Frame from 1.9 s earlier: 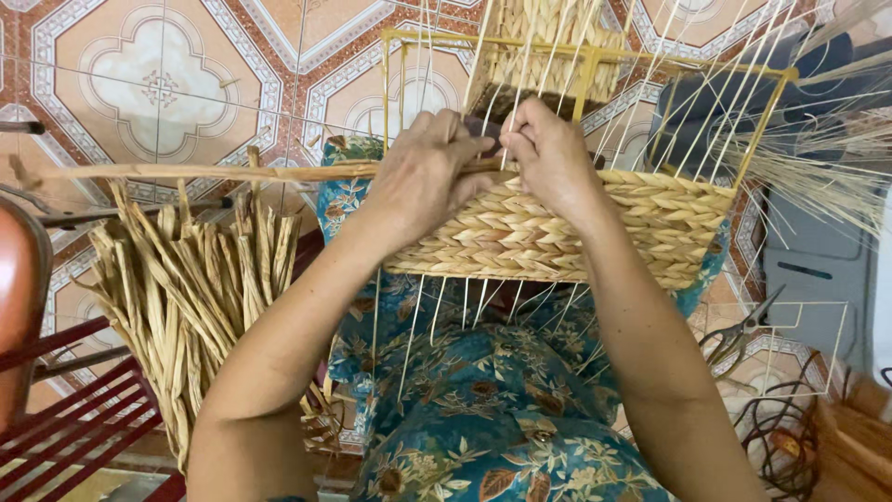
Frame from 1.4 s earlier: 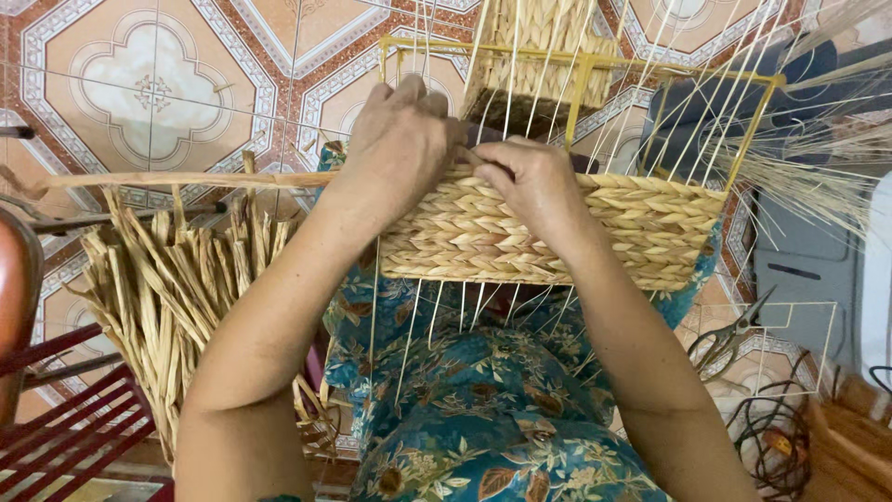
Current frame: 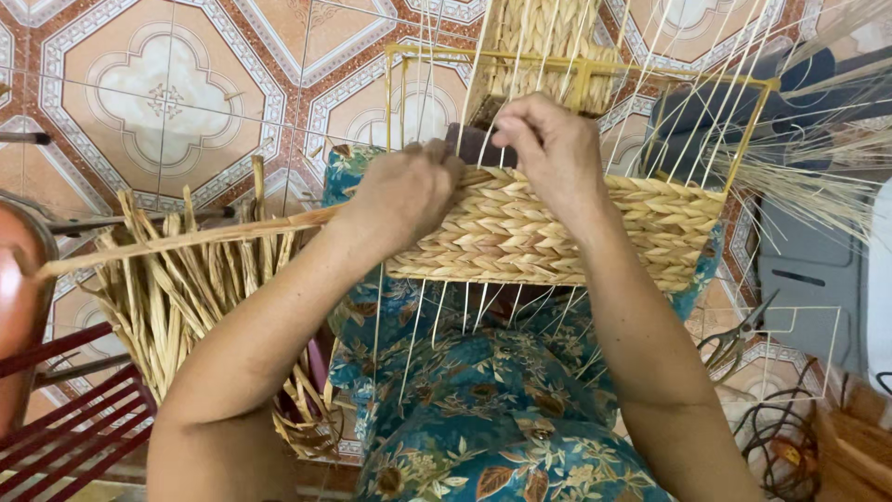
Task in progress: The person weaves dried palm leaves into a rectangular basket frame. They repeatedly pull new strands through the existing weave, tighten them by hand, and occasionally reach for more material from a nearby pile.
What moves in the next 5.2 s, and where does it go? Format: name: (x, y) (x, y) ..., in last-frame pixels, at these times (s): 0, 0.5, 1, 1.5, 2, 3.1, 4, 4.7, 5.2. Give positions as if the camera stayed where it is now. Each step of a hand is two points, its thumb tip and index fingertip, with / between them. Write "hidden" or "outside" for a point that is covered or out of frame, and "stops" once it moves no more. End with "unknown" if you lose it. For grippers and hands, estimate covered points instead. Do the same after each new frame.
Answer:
dried brownish palm strand: (223, 234) (409, 69) (459, 54) (408, 60) (269, 171) (293, 228) (322, 218) stops
long golden palm strand: hidden hidden hidden hidden hidden hidden hidden (153, 248) outside
left hand: (451, 188)/(440, 172) (448, 154)/(449, 147) (454, 131)/(456, 123) (465, 146)/(468, 133) (418, 177)/(409, 153) (466, 162)/(457, 164) (113, 193)/(112, 172) (190, 264)/(182, 271) outside/(17, 248)
right hand: (495, 137)/(491, 135) (473, 154)/(476, 145) (481, 148)/(481, 142) (468, 158)/(454, 138) (461, 153)/(460, 147) (457, 154)/(454, 144) (544, 165)/(539, 148) (585, 213)/(580, 202) (562, 207)/(554, 194)

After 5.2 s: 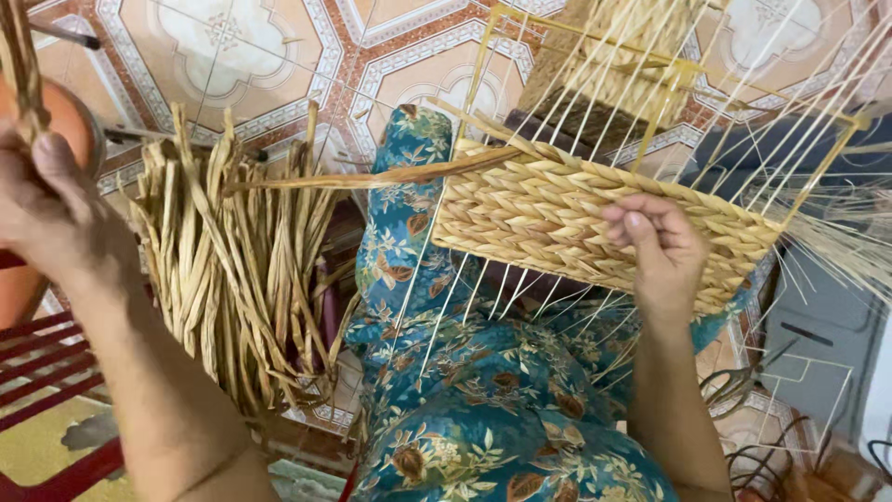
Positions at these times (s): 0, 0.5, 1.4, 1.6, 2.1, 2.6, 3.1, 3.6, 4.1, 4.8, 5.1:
partly woven rectangular basket frame: (613, 201) (636, 208) stops
dried brownish palm strand: (376, 179) (376, 179) (330, 201) (334, 206) (345, 207) (335, 137) (401, 85) (366, 34) (325, 106) (326, 155) (332, 167)
long golden palm strand: (22, 77) (329, 183) (276, 156) (279, 160) (289, 197) (246, 172) (248, 207) (373, 229) (360, 174) (339, 82) (341, 65)
left hand: (67, 138)/(86, 135) (516, 220)/(523, 179) (521, 157)/(523, 130) (517, 154)/(514, 138) (498, 190)/(522, 129) (489, 134)/(462, 119) (514, 109)/(518, 120) (496, 55)/outside (471, 170)/(480, 131) (473, 151)/(466, 129) (472, 160)/(465, 148)
right hand: (632, 212)/(626, 198) (543, 216)/(546, 206) (547, 169)/(550, 168) (539, 177)/(545, 175) (533, 119)/(536, 119) (498, 152)/(504, 134) (526, 132)/(530, 120) (504, 139)/(498, 134) (519, 117)/(519, 106) (489, 127)/(497, 112) (495, 120)/(501, 107)

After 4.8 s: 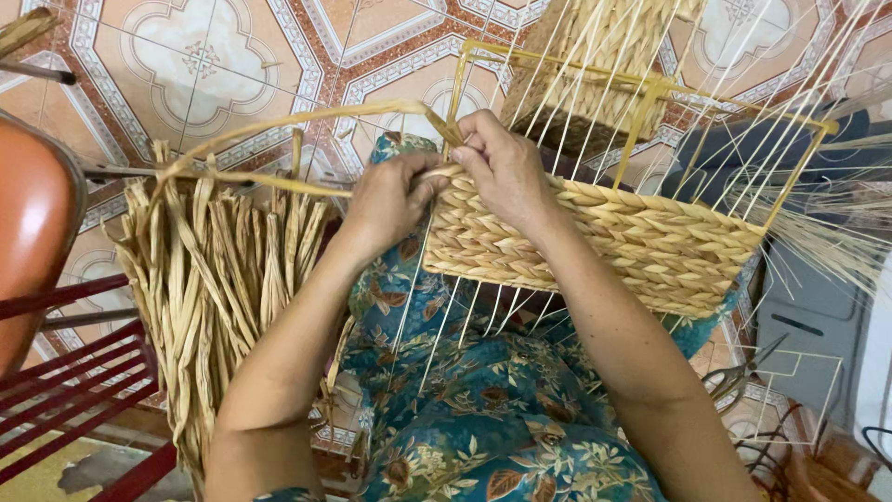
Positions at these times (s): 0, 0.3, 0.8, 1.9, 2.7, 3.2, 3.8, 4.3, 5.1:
dried brownish palm strand: (300, 187) (307, 197) (317, 207) (317, 207) (317, 207) (317, 207) (223, 163) (312, 121) (465, 49)
long golden palm strand: (307, 116) (308, 100) (418, 26) (436, 53) (316, 94) (302, 125) (264, 80) (263, 157) (281, 107)
left hand: (443, 174)/(434, 153) (443, 182)/(436, 170) (442, 116)/(454, 100) (389, 102)/(398, 107) (255, 86)/(299, 94) (431, 202)/(416, 186) (418, 160)/(421, 155) (439, 148)/(439, 136) (444, 148)/(448, 141)
right hand: (458, 149)/(464, 135) (463, 143)/(468, 130) (461, 132)/(470, 131) (549, 171)/(535, 164) (464, 140)/(456, 126) (427, 150)/(439, 142) (411, 133)/(413, 132) (429, 137)/(421, 126) (483, 145)/(476, 117)

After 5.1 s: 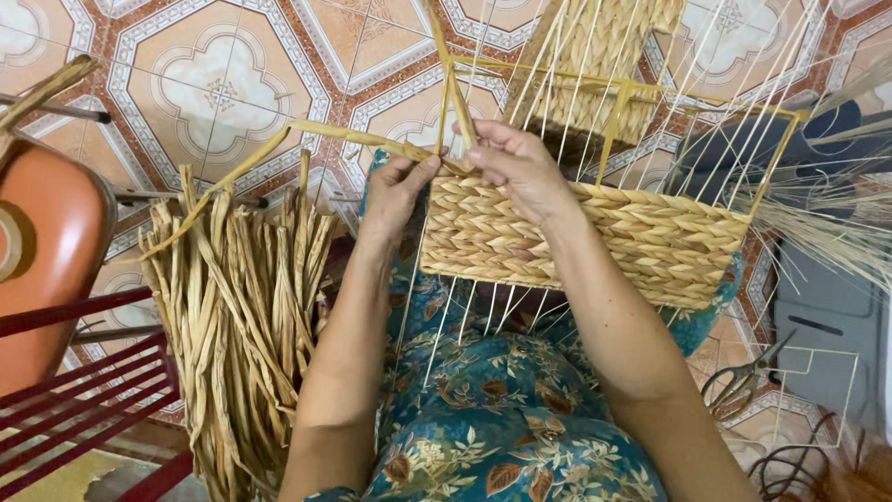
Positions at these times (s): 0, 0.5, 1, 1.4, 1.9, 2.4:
dried brownish palm strand: (449, 70) (535, 315) (491, 361) stops
long golden palm strand: (286, 132) (263, 235) (574, 328) (617, 195) (689, 103) (509, 175)
left hand: (437, 162)/(442, 155) (432, 180)/(440, 152) (444, 181)/(451, 168) (459, 167)/(453, 162) (455, 159)/(454, 168) (469, 154)/(475, 153)
right hand: (472, 156)/(465, 131) (498, 280)/(497, 285) (522, 201)/(525, 182) (557, 185)/(547, 152) (516, 141)/(504, 145) (531, 182)/(545, 177)

